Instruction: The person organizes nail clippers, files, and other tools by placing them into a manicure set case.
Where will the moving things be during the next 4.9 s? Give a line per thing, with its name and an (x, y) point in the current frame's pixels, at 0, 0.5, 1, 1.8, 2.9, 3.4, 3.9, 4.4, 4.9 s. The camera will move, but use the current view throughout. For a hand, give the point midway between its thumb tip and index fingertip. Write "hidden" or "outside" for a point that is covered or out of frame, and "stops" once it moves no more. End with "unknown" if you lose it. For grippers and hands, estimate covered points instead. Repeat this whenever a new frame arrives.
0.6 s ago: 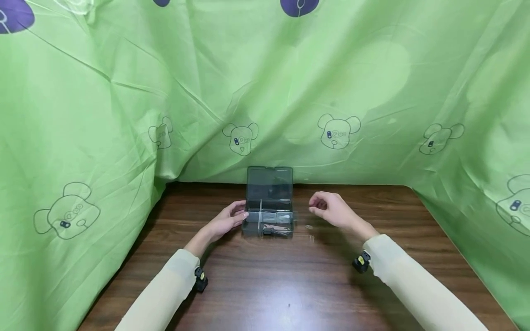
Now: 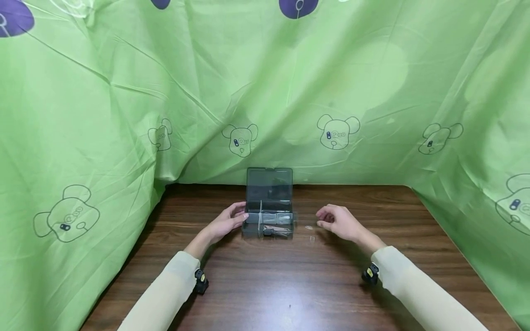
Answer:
right hand: (317, 222) (307, 229) (310, 231) (285, 218) (255, 215) (253, 216) (256, 213) (292, 222) (309, 240)

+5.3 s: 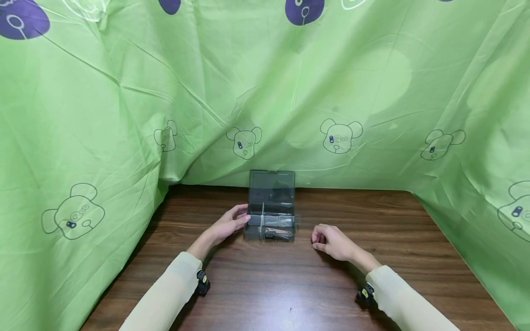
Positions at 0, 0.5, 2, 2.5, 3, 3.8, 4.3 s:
small clear plastic cap: (313, 243) (302, 234) hidden hidden hidden hidden hidden
right hand: (314, 246) (303, 236) (252, 224) (274, 222) (299, 230) (304, 247) (301, 253)

